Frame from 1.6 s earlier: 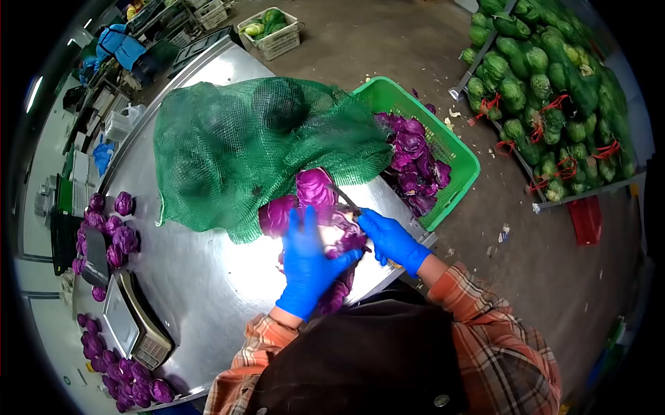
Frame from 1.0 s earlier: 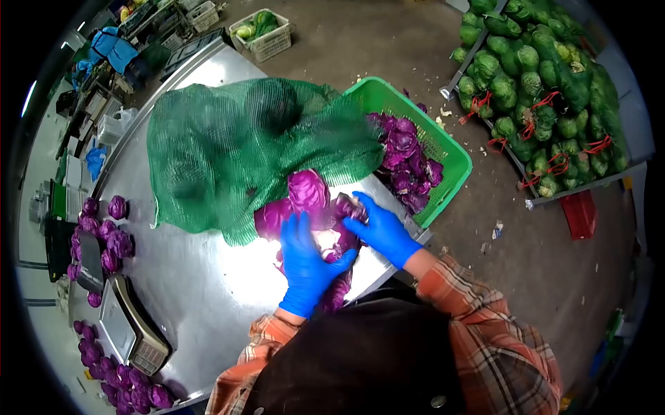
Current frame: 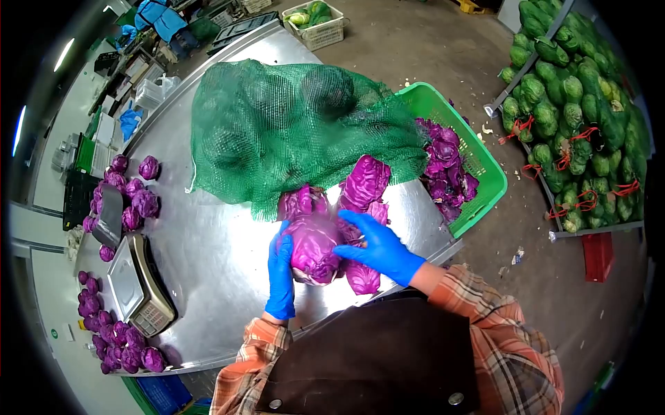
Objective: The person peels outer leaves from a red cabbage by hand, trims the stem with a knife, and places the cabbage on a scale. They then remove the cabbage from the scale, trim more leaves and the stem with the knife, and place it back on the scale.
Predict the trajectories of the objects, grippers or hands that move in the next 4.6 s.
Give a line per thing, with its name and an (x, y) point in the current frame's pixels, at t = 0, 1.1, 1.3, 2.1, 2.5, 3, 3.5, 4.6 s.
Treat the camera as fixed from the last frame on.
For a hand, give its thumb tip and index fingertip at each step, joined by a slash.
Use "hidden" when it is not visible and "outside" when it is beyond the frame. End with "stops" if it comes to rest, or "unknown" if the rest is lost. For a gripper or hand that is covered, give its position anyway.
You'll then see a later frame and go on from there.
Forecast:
red cabbage head: (314, 249) (313, 257) (318, 243) (327, 233) (321, 248) (323, 235) (328, 238) (308, 253)
knife with yellow handle: hidden (383, 173) (335, 214) (337, 190) (337, 190) (334, 216) (339, 207) (362, 206)
large outer cabbage leaf: (366, 182) (376, 161) stops
dark purple cabbage leaf: hidden hidden hidden (328, 201) (272, 222) stops
left hand: (286, 239)/(286, 224) (286, 265)/(307, 254) (312, 253)/(279, 232) (344, 256)/(297, 226) (334, 270)/(297, 229) (347, 243)/(307, 227) (352, 250)/(303, 225) (323, 274)/(281, 244)
right hand: (339, 248)/(344, 212) (389, 195)/(386, 180) (344, 236)/(336, 207) (338, 212)/(345, 198) (337, 209)/(339, 196) (347, 228)/(343, 214) (336, 235)/(338, 218) (359, 223)/(357, 223)

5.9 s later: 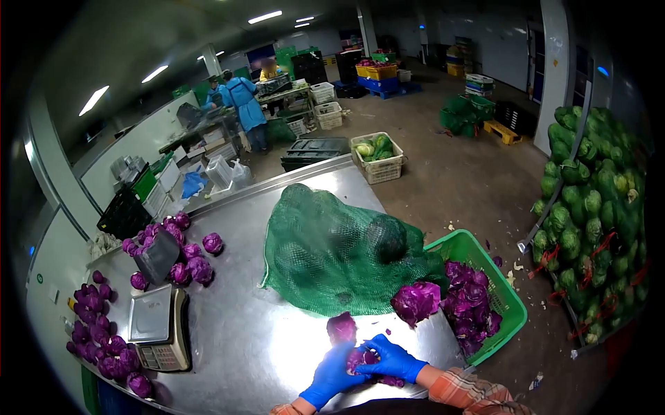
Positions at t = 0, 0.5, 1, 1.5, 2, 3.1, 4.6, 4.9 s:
red cabbage head: (359, 361) (352, 359) (346, 364) (343, 362) (352, 362) (357, 381) (369, 359) (379, 352)
knife with yellow handle: hidden hidden hidden hidden hidden (396, 347) (388, 335) (404, 331)
left hand: (368, 374)/(353, 346) (359, 369)/(343, 344) (354, 375)/(343, 343) (343, 367)/(334, 342) (372, 373)/(352, 349) (363, 397)/(347, 369) (341, 359)/(344, 360) (383, 368)/(365, 332)
right hand: (359, 369)/(360, 347) (356, 367)/(354, 341) (348, 369)/(346, 350) (368, 363)/(372, 357) (367, 372)/(371, 344) (386, 353)/(387, 343) (382, 351)/(381, 335) (399, 343)/(394, 332)

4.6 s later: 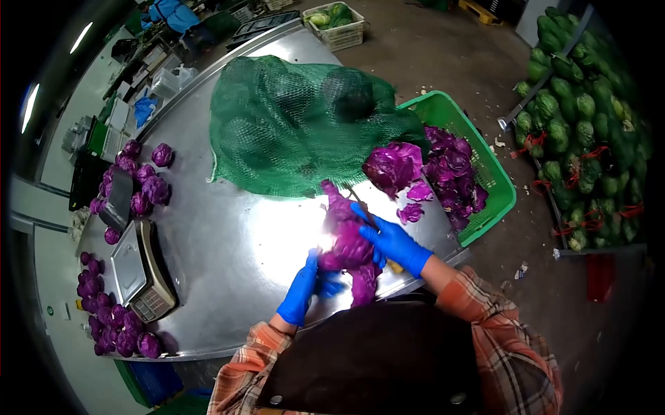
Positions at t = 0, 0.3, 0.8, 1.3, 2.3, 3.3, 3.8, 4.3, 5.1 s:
red cabbage head: (346, 245) (357, 236) (363, 230) (358, 223) (362, 216) (353, 214) (332, 233) (311, 248) (345, 226)
knife with yellow handle: (365, 212) (384, 206) (391, 199) (387, 199) (379, 198) (387, 209) (379, 216) (379, 183) (357, 215)
left hand: (313, 249)/(320, 248) (364, 256)/(335, 211) (365, 255)/(347, 201) (374, 241)/(324, 198) (385, 221)/(332, 185) (362, 227)/(321, 187) (296, 229)/(317, 218) (312, 251)/(313, 224) (365, 245)/(318, 207)
right hand: (359, 233)/(356, 212) (380, 222)/(372, 208) (389, 206)/(383, 194) (384, 232)/(383, 200) (382, 211)/(385, 197) (378, 237)/(393, 198) (383, 248)/(383, 245) (378, 223)/(379, 193) (363, 226)/(364, 207)

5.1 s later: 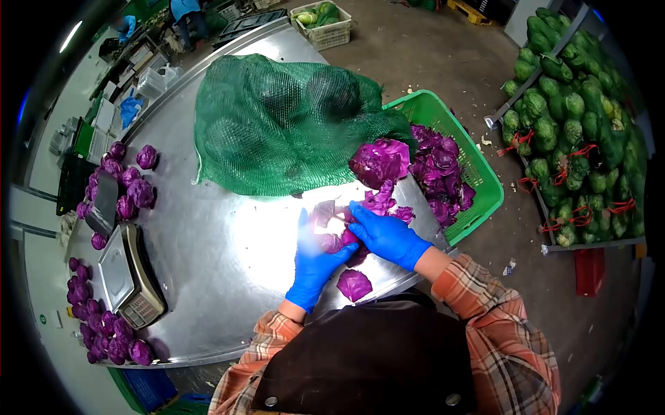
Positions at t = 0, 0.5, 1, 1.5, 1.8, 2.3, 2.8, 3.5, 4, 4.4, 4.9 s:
red cabbage head: (332, 228) (349, 238) (354, 238) (342, 240) (343, 240) (328, 247) (327, 255) (344, 260) (321, 277) (323, 260) (319, 262)
knife with yellow handle: (345, 217) (361, 210) (377, 204) (365, 215) (357, 221) (383, 199) (374, 213) (362, 233) hidden hidden hidden
left hand: (353, 247)/(305, 210) (367, 262)/(322, 219) (374, 259)/(348, 214) (361, 258)/(323, 220) (364, 261)/(326, 223) (344, 261)/(309, 231) (330, 271)/(301, 241) (360, 280)/(333, 238) (318, 296)/(293, 248) (339, 279)/(300, 243) (325, 277)/(293, 241)
right hand: (351, 228)/(351, 209) (373, 181)/(369, 195) (389, 228)/(387, 205) (365, 245)/(367, 211) (364, 233)/(359, 209) (376, 216)/(375, 209) (360, 234)/(357, 222) (354, 253)/(355, 230) (385, 233)/(382, 226) (341, 266)/(343, 225) (346, 246)/(352, 211)

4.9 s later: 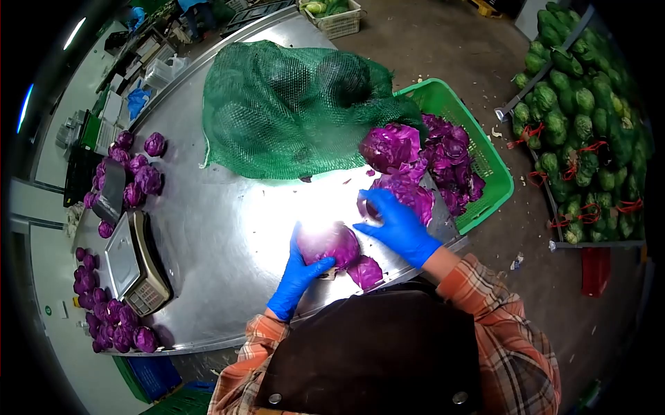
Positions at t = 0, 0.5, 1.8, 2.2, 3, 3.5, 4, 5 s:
red cabbage head: (327, 246) (333, 252) (314, 262) (306, 271) (319, 229) (320, 217) (337, 224) (319, 234)
knife with yellow handle: hidden (350, 237) (338, 231) (348, 205) (342, 210) (341, 211) (354, 185) (363, 182)
left hand: (333, 261)/(301, 224) (335, 278)/(310, 227) (312, 264)/(294, 231) (294, 263)/(301, 241) (300, 251)/(271, 226) (339, 232)/(293, 194) (360, 237)/(314, 201) (332, 256)/(287, 216)
right hand: (355, 229)/(362, 194) (343, 253)/(334, 228) (328, 242)/(326, 231) (344, 222)/(341, 226) (343, 231)/(336, 205) (341, 219)/(342, 187) (358, 195)/(358, 189) (360, 191)/(359, 190)

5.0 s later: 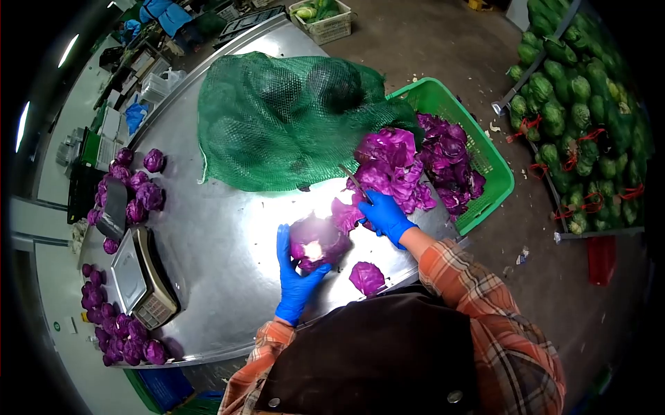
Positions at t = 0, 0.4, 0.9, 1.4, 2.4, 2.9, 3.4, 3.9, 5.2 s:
red cabbage head: (318, 244) (322, 240) (332, 246) (333, 246) (336, 249) (345, 244) (338, 248) (320, 274) (321, 275)
knife with yellow handle: (359, 189) (373, 216) (358, 246) (360, 250) (367, 246) hidden hidden hidden hidden
left hand: (332, 265)/(285, 228) (343, 257)/(294, 221) (354, 261)/(303, 231) (363, 264)/(313, 240) (362, 264)/(331, 236) (361, 261)/(339, 233) (352, 276)/(317, 230) (321, 296)/(302, 254) (332, 292)/(291, 256)
right hand: (357, 199)/(356, 198) (379, 230)/(374, 225) (375, 261)/(374, 252) (376, 264)/(378, 258) (380, 255)/(383, 254) (416, 209)/(422, 209) (352, 235)/(347, 213) (381, 217)/(384, 194) (356, 237)/(355, 209)

